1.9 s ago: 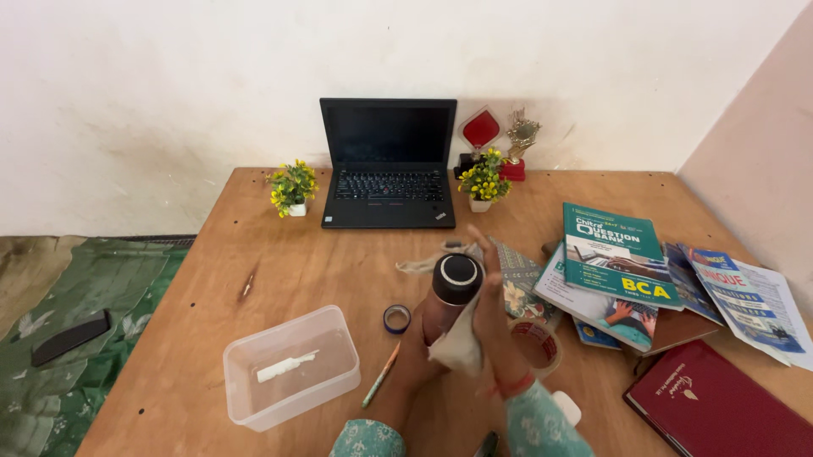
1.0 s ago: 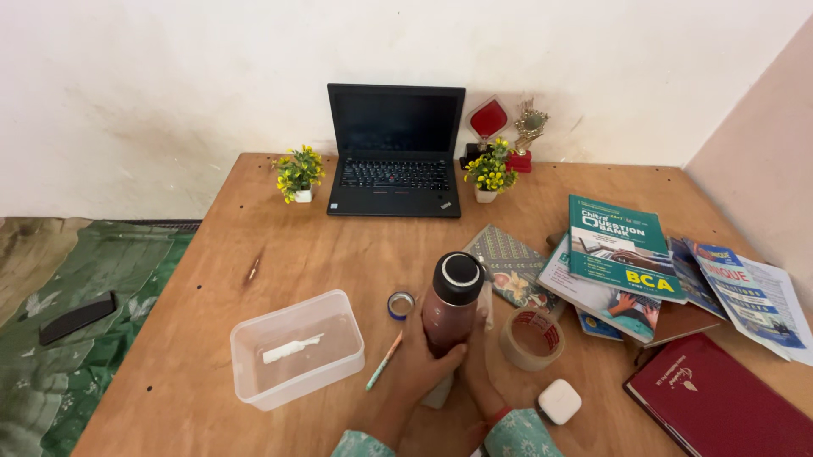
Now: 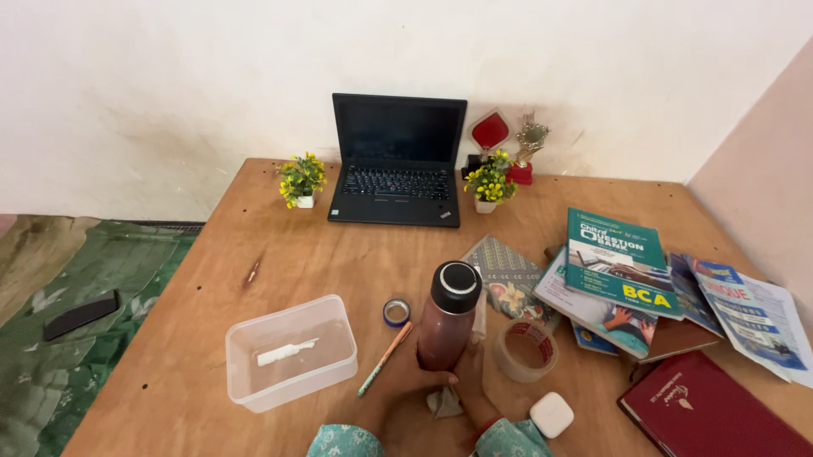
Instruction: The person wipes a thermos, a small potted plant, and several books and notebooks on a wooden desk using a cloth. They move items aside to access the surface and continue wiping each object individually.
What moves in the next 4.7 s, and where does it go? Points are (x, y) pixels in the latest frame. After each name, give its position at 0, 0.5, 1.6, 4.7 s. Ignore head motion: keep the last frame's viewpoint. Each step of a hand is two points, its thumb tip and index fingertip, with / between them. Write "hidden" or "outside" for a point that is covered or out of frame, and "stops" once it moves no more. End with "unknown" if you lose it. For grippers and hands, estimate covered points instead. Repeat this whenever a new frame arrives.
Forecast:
pink metal thermos with black cap: (447, 320) (450, 317) (175, 184) (289, 122)
beige cleaning cloth: (446, 400) (449, 395) (428, 336) hidden
left hand: (454, 383)/(448, 323) (463, 379)/(444, 324) (239, 235)/(209, 218) (302, 198)/(296, 182)

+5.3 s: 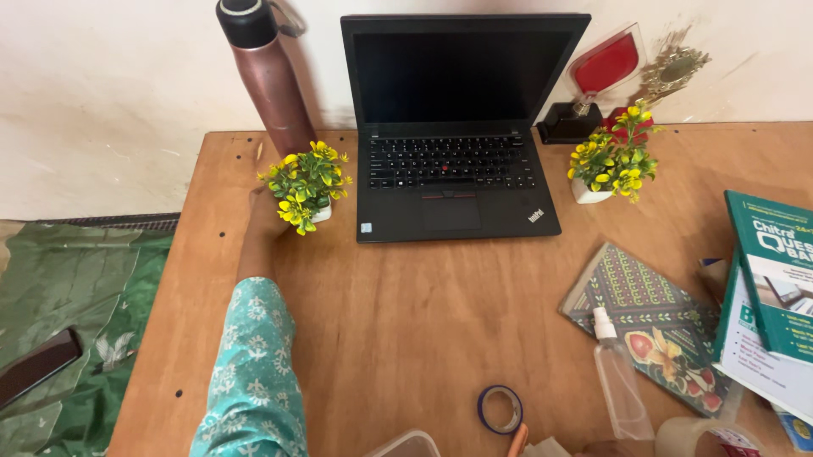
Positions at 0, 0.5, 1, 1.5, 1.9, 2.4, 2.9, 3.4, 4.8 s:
beige cleaning cloth: (546, 449) (541, 451) (549, 456) outside outside outside (550, 451) outside outside
left hand: (302, 201)/(295, 189) (294, 226)/(285, 184) (321, 226)/(308, 199) (315, 221)/(299, 189) (307, 222)/(294, 192) (301, 223)/(292, 200) (295, 232)/(291, 210) (274, 306)/(273, 300) outside
right hand: (619, 451)/(598, 446) (600, 442)/(583, 437) (598, 441)/(581, 438) (604, 446)/(587, 442) (604, 449)/(587, 447) (604, 449)/(588, 447) (598, 436)/(581, 433) (611, 445)/(588, 442) outside

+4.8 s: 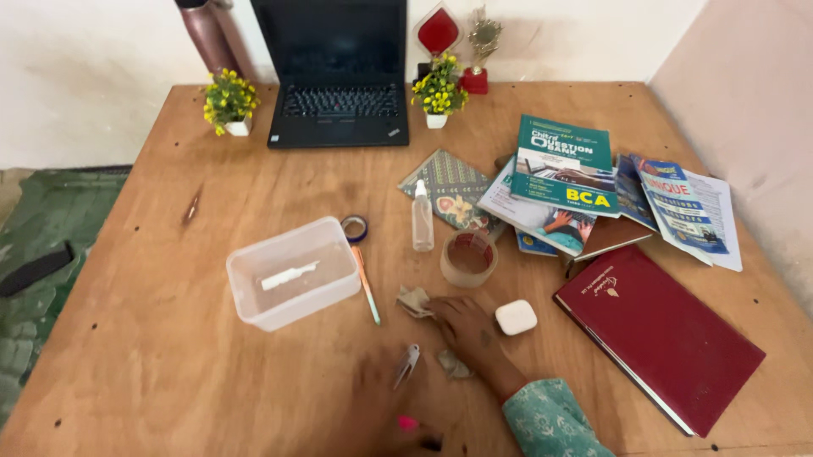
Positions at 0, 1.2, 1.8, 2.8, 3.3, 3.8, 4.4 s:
beige cleaning cloth: (419, 306) (438, 303) (447, 294) (436, 192) (469, 278) (561, 194) (518, 203)
teal Chitra Question Bank book: (565, 165) (565, 165) (565, 165) (565, 165) (565, 165) (558, 165) (520, 189)
grey floral patterned notebook: (451, 192) (451, 192) (451, 192) (425, 212) (425, 243) (437, 253) (437, 253)
small clear spray bottle: (422, 218) (422, 218) (422, 218) (409, 240) (393, 254) (364, 243) (364, 243)
wide clear packing tape roll: (469, 258) (469, 258) (469, 258) (451, 291) (441, 349) stops
small silver and blue stapler: (406, 366) (402, 275) (403, 274) (406, 278) (405, 287) (377, 293) (377, 293)
pink highlighter: (406, 423) (411, 301) hidden hidden (400, 297) stops
left hand: (418, 412)/(409, 358) (426, 314)/(414, 282) (416, 309)/(412, 281) (415, 303)/(399, 270) (413, 301)/(403, 275) (456, 355)/(455, 317) (442, 333)/(449, 309)
right hand: (435, 319)/(427, 306) (453, 317)/(440, 303) (451, 297)/(456, 282) (440, 218)/(444, 189) (478, 228)/(469, 214) (517, 209)/(550, 179) (509, 241)/(505, 217)

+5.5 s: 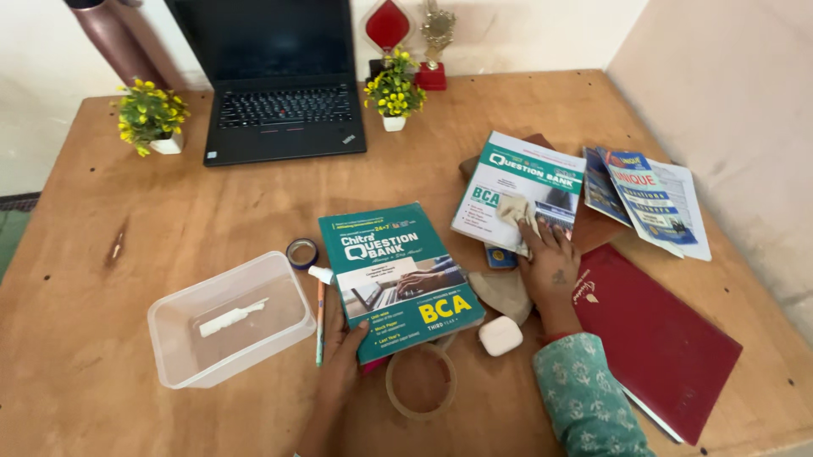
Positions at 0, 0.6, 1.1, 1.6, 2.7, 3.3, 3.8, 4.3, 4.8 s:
beige cleaning cloth: (513, 222) (415, 317) (535, 220) (362, 293) (475, 263) (386, 267) (388, 230) (389, 224) (377, 227)
teal Chitra Question Bank book: (398, 279) (362, 237) (339, 239) stops
white and teal BCA Question Bank book: (521, 194) (427, 271) (420, 287) (411, 275) (417, 291) (412, 277) (418, 279) (413, 257) (410, 247)
left hand: (366, 322)/(358, 290) (349, 320)/(358, 285) (374, 324)/(353, 290) (370, 329)/(359, 304) (374, 326)/(361, 295) (378, 325)/(364, 298) (390, 319)/(369, 294) (394, 301)/(387, 270) (394, 303)/(378, 264)
right hand: (517, 257)/(520, 220) (450, 342)/(427, 316) (520, 279)/(514, 245) (398, 330)/(381, 296) (472, 306)/(465, 276) (405, 310)/(385, 282) (401, 268)/(388, 243) (401, 260)/(388, 236) (392, 265)/(378, 241)

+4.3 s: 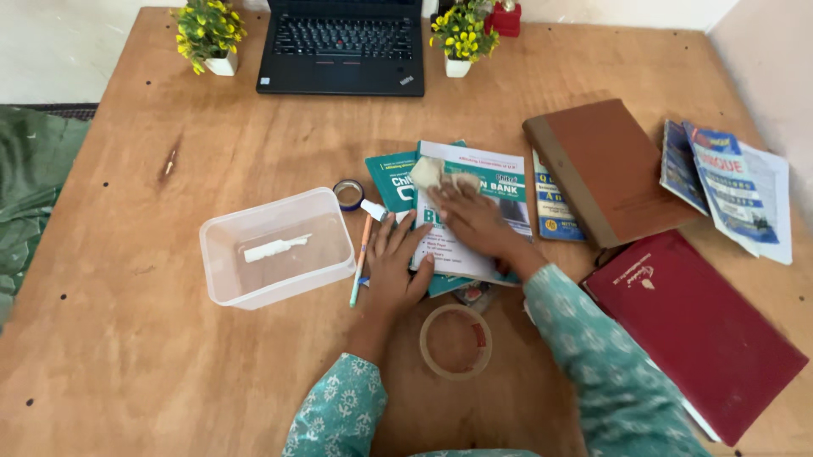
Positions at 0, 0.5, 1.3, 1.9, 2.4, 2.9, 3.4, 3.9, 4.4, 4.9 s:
beige cleaning cloth: (434, 176) (421, 177) (501, 187) (420, 193) (458, 145) (443, 219) (495, 183) (455, 149) (437, 225) (512, 236)
left hand: (431, 256)/(428, 224) (429, 258)/(419, 216) (423, 258)/(425, 228) (420, 256)/(409, 215) (418, 254)/(411, 217) (417, 256)/(410, 218) (417, 255)/(414, 220) (417, 253)/(413, 217) stops
right hand: (441, 216)/(430, 189) (432, 220)/(420, 193) (488, 222)/(490, 193) (428, 237)/(416, 208) (449, 178)/(447, 153) (449, 264)/(439, 232) (483, 219)/(484, 189) (441, 184)/(441, 157) (428, 270)/(421, 240) (498, 276)/(500, 245)

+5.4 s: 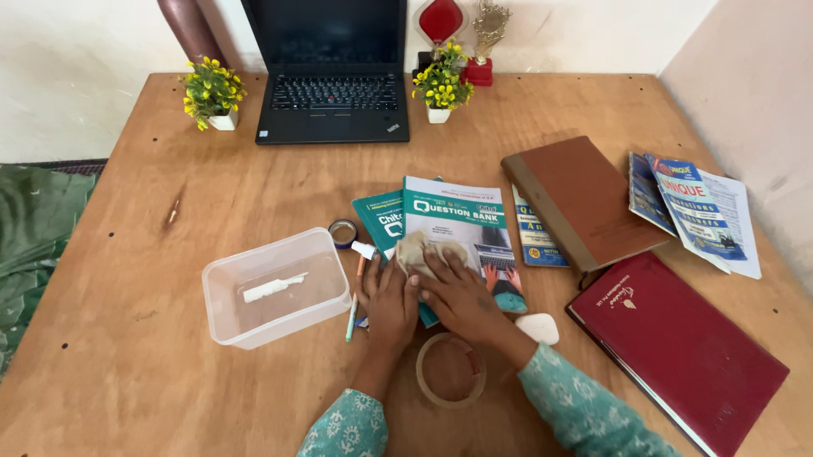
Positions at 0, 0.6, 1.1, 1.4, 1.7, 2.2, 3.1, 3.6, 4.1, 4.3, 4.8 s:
beige cleaning cloth: (422, 251) (427, 183) (484, 201) (442, 233) (434, 265) (496, 260) (415, 186) (477, 192) (429, 262) (452, 253) (463, 241)
right hand: (426, 294)/(413, 270) (421, 210)/(416, 189) (466, 226)/(471, 204) (433, 266)/(428, 240) (434, 310)/(425, 278) (478, 297)/(479, 268) (413, 214)/(407, 193) (458, 218)/(463, 195) (424, 306)/(416, 277) (452, 295)/(444, 266) (457, 273)/(452, 250)

